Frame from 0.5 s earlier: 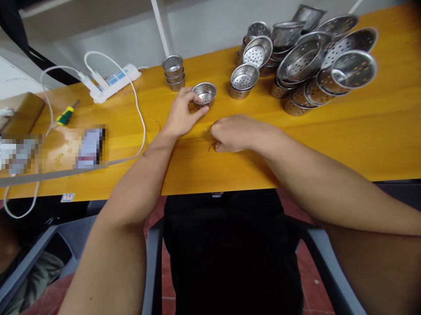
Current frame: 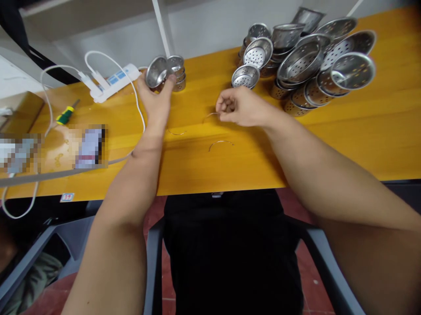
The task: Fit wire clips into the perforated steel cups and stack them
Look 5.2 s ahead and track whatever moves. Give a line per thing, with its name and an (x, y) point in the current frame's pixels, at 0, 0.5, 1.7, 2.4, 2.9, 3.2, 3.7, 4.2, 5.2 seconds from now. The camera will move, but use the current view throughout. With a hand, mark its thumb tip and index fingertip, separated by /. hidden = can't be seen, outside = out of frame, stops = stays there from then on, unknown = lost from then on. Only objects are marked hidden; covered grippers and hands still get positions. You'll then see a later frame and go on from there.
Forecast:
small perforated steel cup: (177, 87) (135, 76) (204, 99) (204, 92) (203, 95) (204, 95) (205, 99) (207, 102) (201, 105)
thin curved wire clip: (211, 115) hidden (218, 89) (219, 85) (215, 88) (221, 80) (217, 88) hidden hidden
right hand: (220, 118)/(218, 113) (219, 88)/(217, 86) (204, 88)/(209, 89) (210, 82)/(210, 83) (202, 92)/(214, 94) (211, 78)/(219, 83) (204, 93)/(214, 95) (202, 95)/(214, 97) (199, 102)/(214, 101)

